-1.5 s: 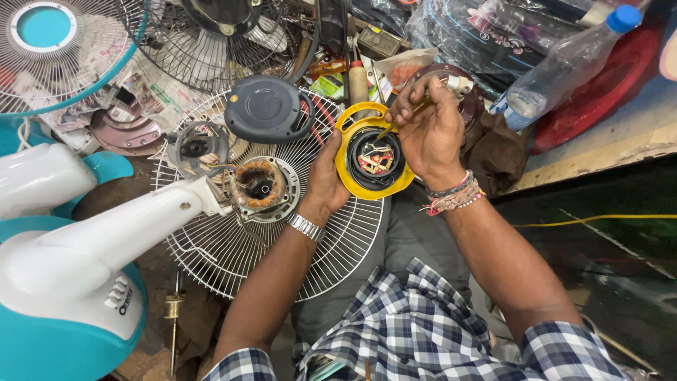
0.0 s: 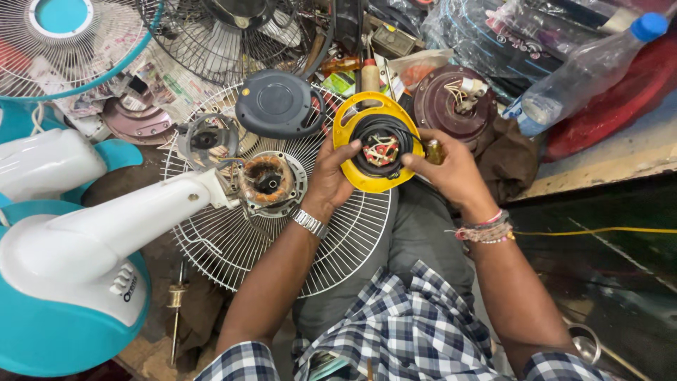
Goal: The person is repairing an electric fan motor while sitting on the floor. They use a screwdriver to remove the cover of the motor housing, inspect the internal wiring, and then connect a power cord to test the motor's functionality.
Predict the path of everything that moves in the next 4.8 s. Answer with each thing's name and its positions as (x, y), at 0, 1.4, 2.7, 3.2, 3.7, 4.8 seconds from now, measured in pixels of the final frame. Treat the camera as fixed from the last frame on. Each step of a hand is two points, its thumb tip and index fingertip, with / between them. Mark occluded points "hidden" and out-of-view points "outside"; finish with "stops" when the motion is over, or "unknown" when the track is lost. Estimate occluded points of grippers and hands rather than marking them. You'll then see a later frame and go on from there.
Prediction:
yellow tester screwdriver: (433, 151) (395, 132) (390, 127) (397, 121) (385, 122) (436, 143)
left hand: (356, 142)/(359, 117) (321, 123)/(362, 120) (325, 123)/(364, 120) (325, 123)/(364, 119) (325, 123)/(365, 118) (352, 139)/(364, 126)
right hand: (411, 153)/(411, 135) (428, 98)/(408, 119) (417, 91)/(398, 113) (429, 87)/(408, 108) (410, 78)/(392, 101) (405, 152)/(409, 136)

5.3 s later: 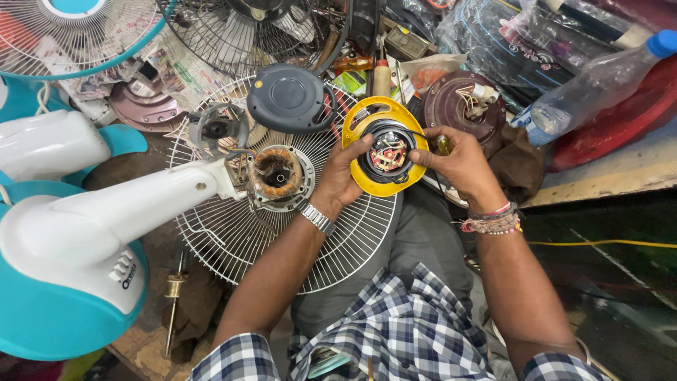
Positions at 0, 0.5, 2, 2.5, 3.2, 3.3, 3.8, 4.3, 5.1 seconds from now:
yellow tester screwdriver: (442, 146) (442, 114) (403, 119) (401, 121) (397, 123) (398, 123) (406, 116) (405, 137) (401, 131)
left hand: (368, 136)/(379, 124) (347, 121)/(380, 119) stops
right hand: (412, 155)/(419, 135) (487, 75)/(452, 90) (428, 78)/(404, 98) unknown

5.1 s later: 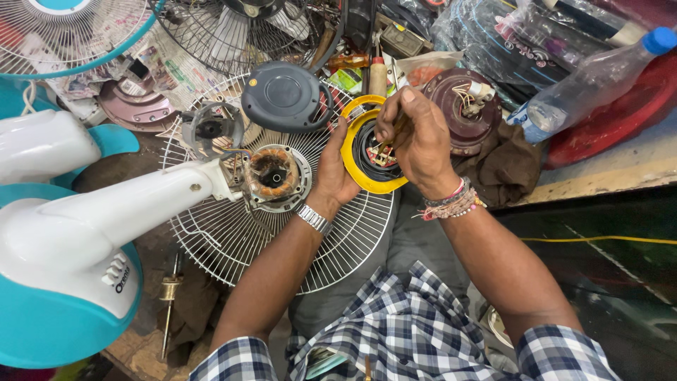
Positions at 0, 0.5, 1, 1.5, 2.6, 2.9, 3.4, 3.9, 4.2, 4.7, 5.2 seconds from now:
yellow tester screwdriver: (397, 129) (403, 131) (414, 128) (415, 127) (416, 118) (412, 115) (406, 114) (398, 121) (397, 121) (458, 111) (448, 198)
right hand: (414, 92)/(394, 116) (417, 94)/(399, 117) (437, 90)/(416, 113) (439, 90)/(419, 113) (446, 79)/(424, 99) (447, 80)/(422, 102) (437, 80)/(413, 101) (425, 84)/(403, 107) (426, 83)/(404, 106) (479, 89)/(462, 88) (434, 185)/(427, 174)

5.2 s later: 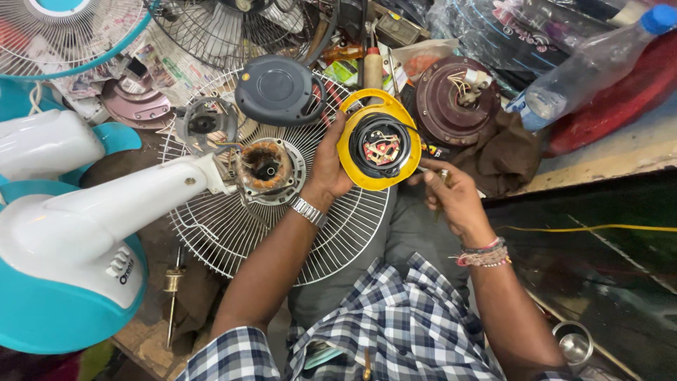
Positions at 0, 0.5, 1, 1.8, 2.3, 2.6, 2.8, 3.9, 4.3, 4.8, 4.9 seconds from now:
yellow extension reel with coiled black cord: (379, 143) (387, 149) (421, 129) (426, 103) (428, 100) (447, 94) (499, 99) (353, 169) stops
yellow tester screwdriver: (442, 186) (435, 193) (452, 183) (441, 175) (441, 174) (448, 171) (495, 183) (404, 194) hidden hidden hidden
left hand: (340, 112)/(371, 111) (347, 117)/(379, 114) (347, 121)/(346, 104) (350, 118)/(347, 102) (356, 118)/(352, 100) (356, 120)/(352, 102) (368, 124)/(366, 107) (383, 275)/(371, 265) (379, 226)/(378, 217) (308, 223)/(304, 211) (302, 217)/(297, 207)
right hand: (428, 174)/(421, 164) (420, 175)/(418, 174) (447, 162)/(447, 160) (444, 139)/(440, 143) (442, 142)/(437, 143) (449, 147)/(451, 145) (500, 153)/(505, 154) (385, 195)/(386, 195) (620, 297)/(636, 292) outside outside

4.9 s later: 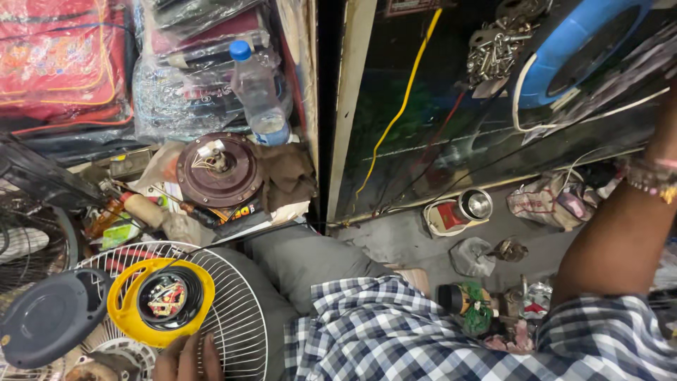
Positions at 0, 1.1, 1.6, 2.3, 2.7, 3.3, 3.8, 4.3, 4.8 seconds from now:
yellow tester screwdriver: hidden hidden hidden (270, 228) (279, 213) (276, 223) (289, 172) (292, 171) (306, 110)
black two-pin plug on thin cord: hidden hidden hidden (247, 186) (224, 185) (220, 197) (263, 171) (265, 176) (271, 173)
left hand: (208, 336)/(196, 333) (372, 220)/(368, 178) (309, 172)/(306, 161) (211, 220)/(193, 198) (190, 213)/(186, 201) (195, 215)/(190, 205) (190, 236)/(144, 209) (213, 290)/(191, 267) (258, 296)/(237, 274)
right hand: (545, 250)/(557, 244) (400, 215)/(404, 205) (417, 191)/(424, 180) (238, 194)/(231, 182) (249, 168)/(239, 166) (247, 178)/(231, 176) (263, 166)/(273, 158) (272, 176)/(287, 170) (311, 162)/(303, 154)

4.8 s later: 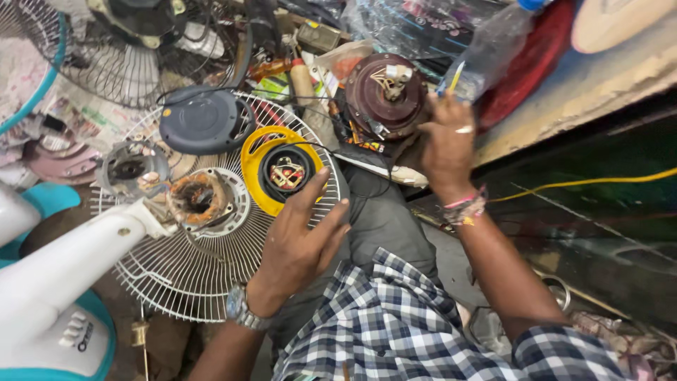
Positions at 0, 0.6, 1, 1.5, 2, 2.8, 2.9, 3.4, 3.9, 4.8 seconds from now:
yellow tester screwdriver: (455, 80) (428, 135) stops
left hand: (345, 230)/(342, 201) (344, 247)/(346, 224) (370, 257)/(378, 239) outside outside outside outside outside outside outside
right hand: (429, 135)/(428, 123) (490, 200)/(496, 188) outside outside outside outside outside outside outside (592, 278)/(602, 290)

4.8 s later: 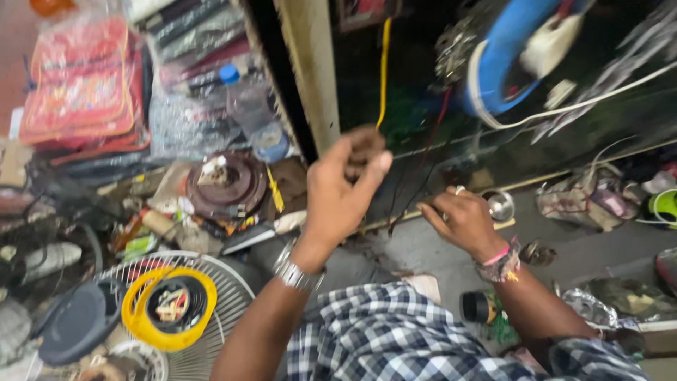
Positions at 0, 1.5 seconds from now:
red and black test leads: (418, 175) (339, 274)
left hand: (389, 164)/(373, 135) (319, 260)/(335, 245)
right hand: (422, 206)/(435, 208) (436, 231)/(433, 238)

